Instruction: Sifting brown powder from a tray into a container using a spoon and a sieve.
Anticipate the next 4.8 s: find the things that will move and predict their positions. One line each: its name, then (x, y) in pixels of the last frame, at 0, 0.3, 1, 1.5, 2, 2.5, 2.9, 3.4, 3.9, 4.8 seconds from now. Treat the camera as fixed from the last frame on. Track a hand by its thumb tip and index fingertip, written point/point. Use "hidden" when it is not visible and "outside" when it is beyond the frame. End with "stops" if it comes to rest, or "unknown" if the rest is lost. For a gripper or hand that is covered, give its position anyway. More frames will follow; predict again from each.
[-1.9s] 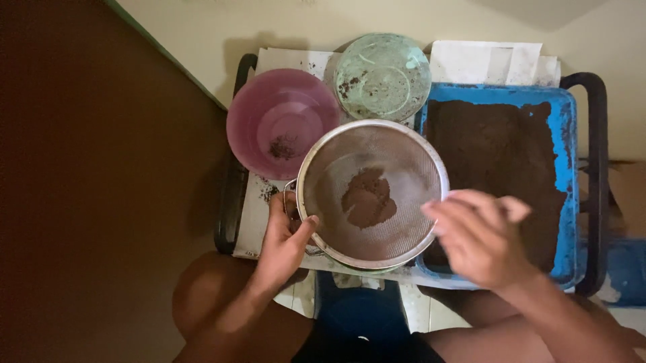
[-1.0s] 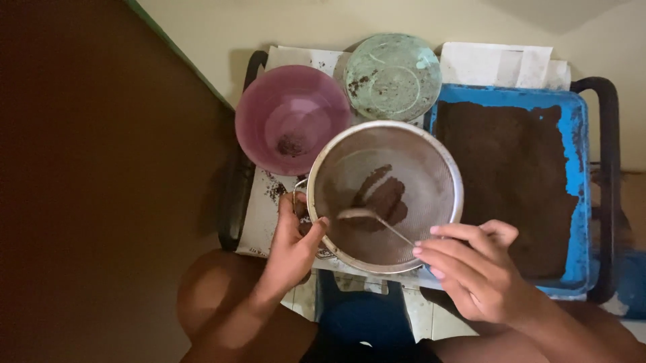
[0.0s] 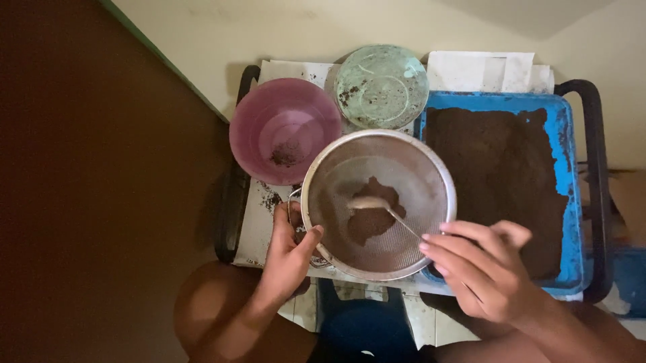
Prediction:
metal spoon: (399, 221) (398, 225) (408, 204) (411, 202) (423, 201) (416, 220) (425, 207) (416, 216) (404, 205) (410, 190)
right hand: (438, 260)/(423, 246) (436, 265)/(422, 249) (445, 237)/(431, 218) (450, 234)/(438, 218) (461, 233)/(450, 217) (458, 245)/(446, 234) (457, 229)/(445, 215) (448, 230)/(437, 215) (439, 224)/(425, 209) (441, 228)/(426, 210)

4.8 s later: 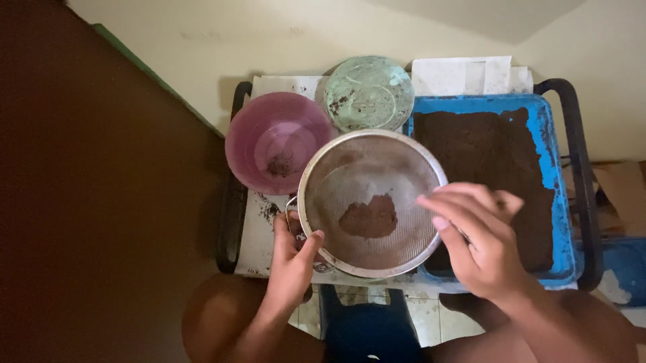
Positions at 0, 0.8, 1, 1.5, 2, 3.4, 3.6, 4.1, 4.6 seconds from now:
metal spoon: (402, 189) (416, 209) (417, 200) (402, 227) (396, 224) (385, 226) (385, 223) (385, 226) (381, 221)
right hand: (434, 222)/(418, 207) (450, 228)/(438, 218) (452, 232)/(440, 219) (444, 236)/(427, 229) (432, 258)/(414, 250) (431, 250)/(412, 240) stops

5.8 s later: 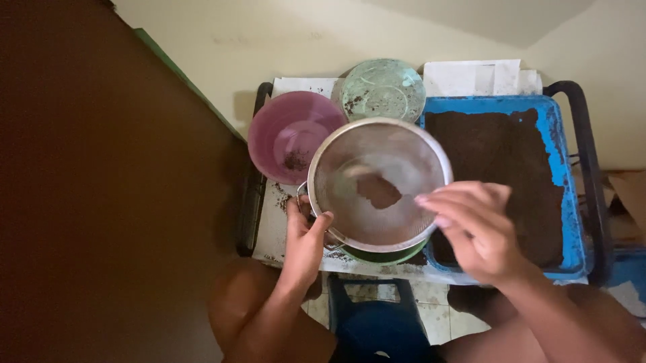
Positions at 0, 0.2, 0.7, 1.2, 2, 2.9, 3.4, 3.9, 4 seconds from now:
metal spoon: (394, 185) (404, 173) (399, 186) (419, 162) (414, 174) (408, 191) (427, 173) (420, 188) (407, 190)
right hand: (437, 215)/(419, 205) (445, 213)/(429, 198) (442, 216)/(426, 205) (451, 207)/(441, 193) (445, 205)/(434, 189) (449, 207)/(438, 196) (461, 206)/(450, 196) (455, 212)/(445, 202) (449, 217)/(439, 206)

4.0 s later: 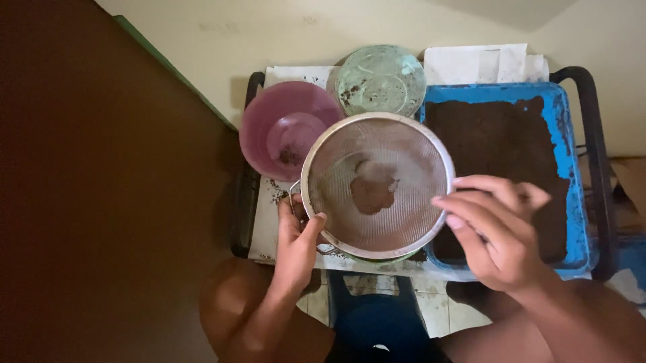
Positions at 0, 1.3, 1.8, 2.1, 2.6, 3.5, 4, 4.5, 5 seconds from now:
metal spoon: (406, 186) (413, 167) (389, 187) (390, 198) (421, 175) (421, 170) (398, 184) (417, 169) (412, 195)
right hand: (449, 215)/(438, 203) (443, 203)/(434, 186) (431, 218)/(415, 203) (435, 223)/(419, 208) (447, 211)/(439, 201) (447, 207)/(439, 190) (437, 220)/(424, 204) (443, 209)/(430, 194) (454, 224)/(437, 212)

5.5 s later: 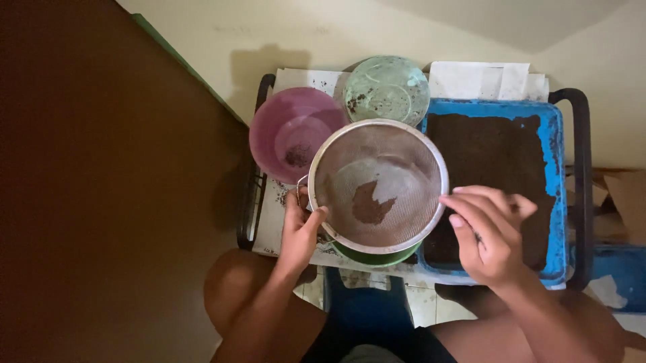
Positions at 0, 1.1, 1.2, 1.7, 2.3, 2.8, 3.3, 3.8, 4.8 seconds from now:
metal spoon: (419, 177) (419, 170) (403, 203) (415, 179) (402, 192) (424, 182) (419, 183) (414, 203) (409, 202)
right hand: (449, 214)/(439, 200) (448, 209)/(437, 196) (438, 219)/(426, 210) (447, 215)/(437, 203) (430, 232)/(419, 218) (452, 218)/(445, 205) (446, 218)/(436, 205) (444, 228)/(433, 218) (448, 223)/(434, 215)

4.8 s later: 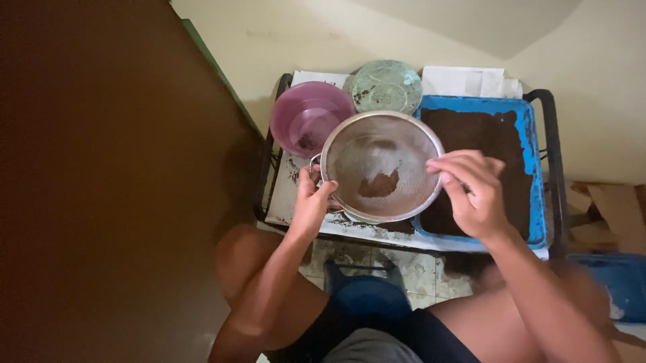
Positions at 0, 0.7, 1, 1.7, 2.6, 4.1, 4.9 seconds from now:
metal spoon: (408, 154) (416, 169) (431, 146) (415, 154) (423, 154) (398, 173) (400, 171)
right hand: (441, 170)/(428, 164) (445, 178)/(432, 175) (447, 174)/(441, 164) (440, 179)/(429, 169) (446, 182)/(441, 171) (426, 193)/(415, 186) (430, 193)/(418, 185)

